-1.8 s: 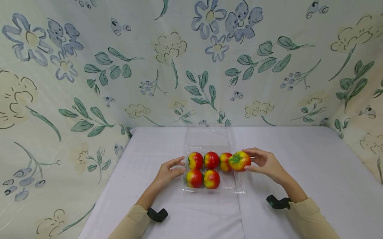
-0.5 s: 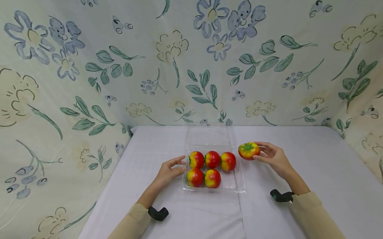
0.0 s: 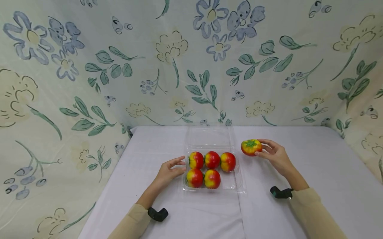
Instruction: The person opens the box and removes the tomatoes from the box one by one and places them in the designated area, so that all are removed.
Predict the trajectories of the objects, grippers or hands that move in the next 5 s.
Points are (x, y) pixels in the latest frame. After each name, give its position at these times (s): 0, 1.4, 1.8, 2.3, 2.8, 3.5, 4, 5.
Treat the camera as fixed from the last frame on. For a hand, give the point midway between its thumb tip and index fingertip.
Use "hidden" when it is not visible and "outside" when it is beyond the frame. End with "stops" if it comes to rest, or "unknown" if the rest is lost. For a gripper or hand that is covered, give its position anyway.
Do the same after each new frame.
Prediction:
right hand: (260, 147) (263, 143) (263, 143) (264, 144) (265, 145) (265, 146) (267, 148) (272, 141)

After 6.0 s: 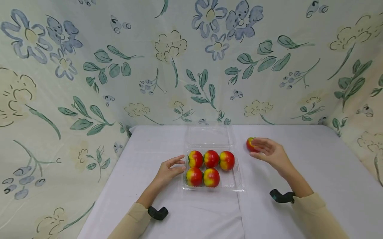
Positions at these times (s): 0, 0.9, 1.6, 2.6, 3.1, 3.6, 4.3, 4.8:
right hand: (255, 147) (234, 162) (222, 172) (215, 175) stops

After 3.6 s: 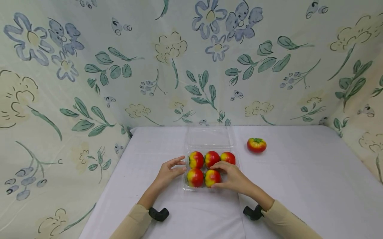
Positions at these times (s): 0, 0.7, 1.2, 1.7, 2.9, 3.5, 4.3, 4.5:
red and yellow tomato: (213, 178) (213, 178) (214, 178) (215, 175) (224, 167) (232, 163) (239, 159) (241, 159)
right hand: (214, 179) (215, 178) (216, 177) (219, 175) (231, 167) (239, 163) (247, 159) (249, 159)

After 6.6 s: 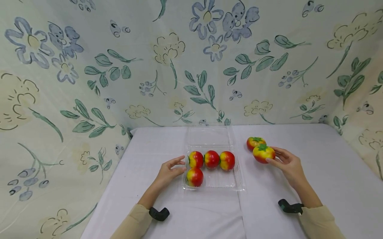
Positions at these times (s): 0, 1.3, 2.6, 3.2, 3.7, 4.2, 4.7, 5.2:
red and yellow tomato: (264, 154) (277, 149) (282, 145) stops
right hand: (272, 153) (286, 148) (292, 144) (290, 143) stops

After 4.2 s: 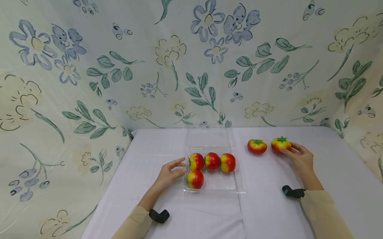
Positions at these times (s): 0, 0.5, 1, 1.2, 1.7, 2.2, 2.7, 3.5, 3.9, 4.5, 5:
right hand: (289, 144) (289, 145) (289, 146) (289, 146) (289, 147) (289, 148) (290, 148) (292, 148) (295, 149) (301, 146) (294, 143)

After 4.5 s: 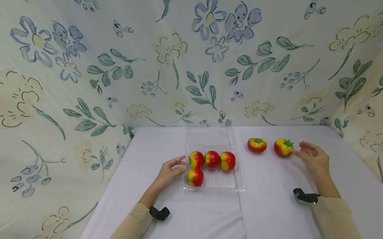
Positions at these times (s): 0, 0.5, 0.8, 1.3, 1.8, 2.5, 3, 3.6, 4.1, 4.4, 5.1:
right hand: (301, 145) (294, 142) (287, 143) (273, 147) (266, 149) (249, 155) (238, 161) (224, 168) (214, 172) (210, 174) (201, 176)

